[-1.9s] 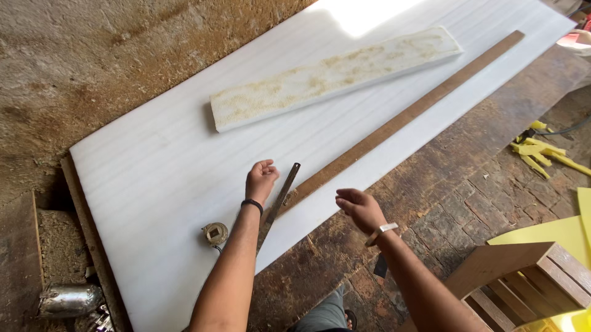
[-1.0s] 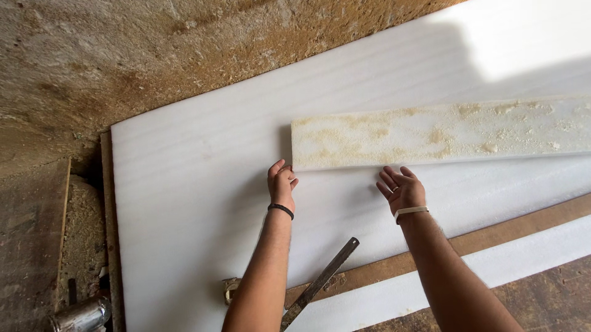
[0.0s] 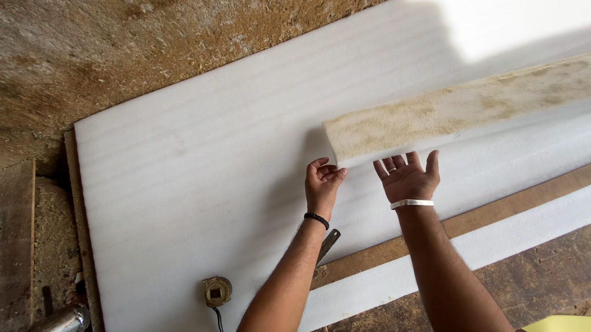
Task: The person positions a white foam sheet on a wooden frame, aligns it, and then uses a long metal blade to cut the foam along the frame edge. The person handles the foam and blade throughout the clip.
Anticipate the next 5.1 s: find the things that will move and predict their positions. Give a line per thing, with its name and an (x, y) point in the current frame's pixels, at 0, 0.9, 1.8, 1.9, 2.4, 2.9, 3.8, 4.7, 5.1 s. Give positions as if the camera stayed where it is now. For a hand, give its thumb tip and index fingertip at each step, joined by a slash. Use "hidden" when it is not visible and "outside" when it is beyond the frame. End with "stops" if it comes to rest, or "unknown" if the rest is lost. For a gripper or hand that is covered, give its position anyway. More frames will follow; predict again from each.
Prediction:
long white foam strip: (471, 106) (542, 134) outside outside outside outside outside outside outside
left hand: (344, 170)/(329, 160) (374, 196)/(373, 176) (564, 328)/(578, 326) outside outside outside outside outside outside
right hand: (435, 153)/(401, 143) (504, 202)/(476, 180) outside outside outside outside outside outside outside

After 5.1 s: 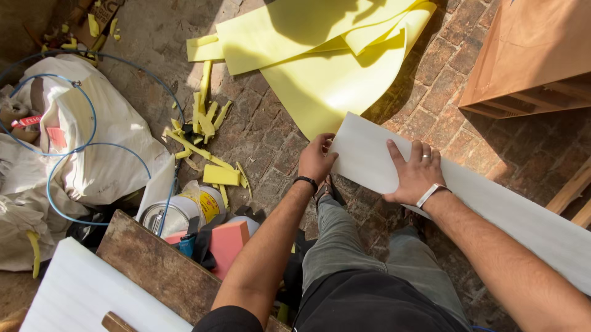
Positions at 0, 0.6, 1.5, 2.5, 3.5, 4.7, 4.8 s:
long white foam strip: (466, 196) (461, 193) (427, 177) (400, 176) (403, 175) (410, 177) (407, 177)
left hand: (337, 159)/(333, 141) (334, 153)/(332, 137) (328, 122)/(326, 115) (325, 126)/(324, 118) (338, 126)/(351, 122) (360, 132)/(365, 108) (362, 130)/(367, 107)
right hand: (387, 202)/(392, 144) (385, 197)/(388, 141) (365, 169)/(376, 125) (364, 168)/(377, 129) (361, 168)/(373, 130) (364, 151)/(381, 128) (363, 149)/(381, 127)

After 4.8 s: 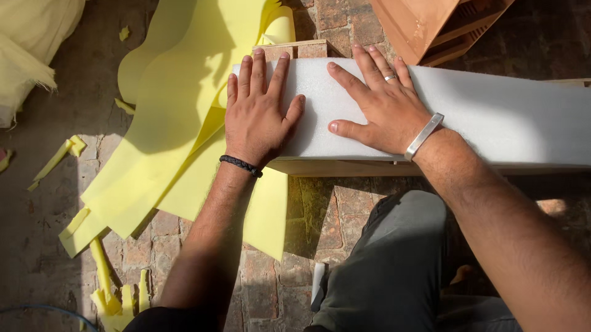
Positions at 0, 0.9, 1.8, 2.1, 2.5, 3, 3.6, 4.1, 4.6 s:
long white foam strip: (448, 113) (456, 117) (488, 132) (480, 139) (465, 143) (456, 146) (451, 147) (444, 146) (442, 142)
left hand: (301, 92)/(280, 48) (304, 93)/(281, 44) (328, 86)/(297, 34) (331, 87)/(300, 33) (339, 86)/(305, 31) (341, 87)/(311, 32) (343, 92)/(311, 36) (328, 86)/(298, 28) (322, 87)/(294, 36)
right hand: (329, 125)/(328, 65) (372, 133)/(374, 67) (368, 116)/(391, 53) (364, 116)/(386, 57) (372, 118)/(385, 61) (368, 120)/(383, 63) (376, 122)/(381, 66) (368, 123)/(375, 69) (365, 121)/(376, 67)

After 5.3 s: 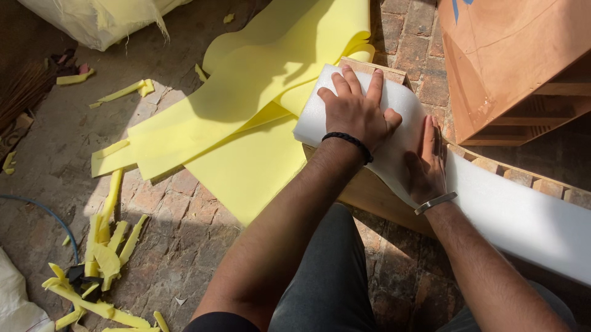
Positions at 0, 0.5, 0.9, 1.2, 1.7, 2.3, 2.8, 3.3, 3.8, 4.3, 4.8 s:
long white foam strip: (466, 198) (477, 204) (487, 206) (465, 199) (471, 199) (476, 209) (471, 207) (423, 197) (431, 207) (451, 211) (415, 203)
left hand: (388, 109)/(374, 68) (393, 112)/(377, 67) (393, 113)/(380, 66) (393, 115)/(382, 67) (388, 113)/(378, 63) (388, 113)/(379, 66) (386, 115)/(385, 69) (441, 212)/(445, 169) (453, 214)/(449, 172) (464, 243)/(473, 206) (464, 242)/(466, 201)
right hand: (410, 155)/(433, 116) (414, 159)/(434, 117) (426, 148)/(452, 112) (397, 135)/(430, 104) (405, 124)/(440, 97) (436, 171)/(459, 147) (422, 174)/(446, 151) (557, 252)/(569, 240) outside outside outside

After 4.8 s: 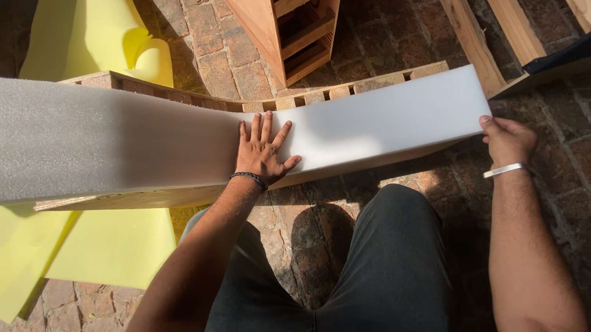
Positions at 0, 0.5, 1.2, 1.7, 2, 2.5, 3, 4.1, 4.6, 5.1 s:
long white foam strip: (254, 148) (252, 145) (249, 144) (249, 146) (247, 142) (241, 145) (254, 148) (249, 129) (255, 151) (248, 143)
left hand: (301, 158)/(289, 122) (303, 156)/(290, 119) (301, 155)/(286, 120) (299, 156)/(286, 119) (295, 154)/(283, 117) (299, 132)/(278, 100) (312, 145)/(301, 116) (206, 116)/(192, 73) (108, 128)/(74, 73) (90, 133)/(62, 85)
right hand: (485, 121)/(490, 122) (477, 121)/(481, 121) (473, 120)/(476, 122) (472, 121)/(474, 126) (445, 85)/(480, 47) (339, 122)/(351, 90) (343, 124)/(353, 96) (316, 115)/(327, 85) (320, 124)/(328, 94) (322, 115)/(331, 86)

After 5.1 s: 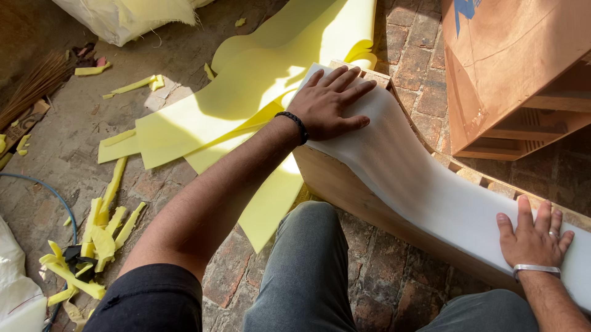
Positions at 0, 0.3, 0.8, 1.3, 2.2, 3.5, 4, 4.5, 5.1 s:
long white foam strip: (434, 198) (432, 195) (423, 193) (410, 195) (415, 189) (423, 190) (418, 195) stops
left hand: (367, 121)/(371, 81) (364, 123)/(367, 84) (360, 115)/(367, 85) (365, 75)/(357, 31) (341, 83)/(323, 43) (349, 98)/(342, 64) (344, 100)/(335, 67) (345, 103)/(337, 71) (344, 106)/(350, 84)
right hand: (500, 217)/(524, 199) (499, 217)/(523, 198) (372, 102)/(398, 78) (353, 111)/(380, 87) (358, 117)/(382, 89) (367, 122)/(398, 101) (360, 126)/(391, 105) (356, 124)/(390, 103) (353, 132)/(387, 107)

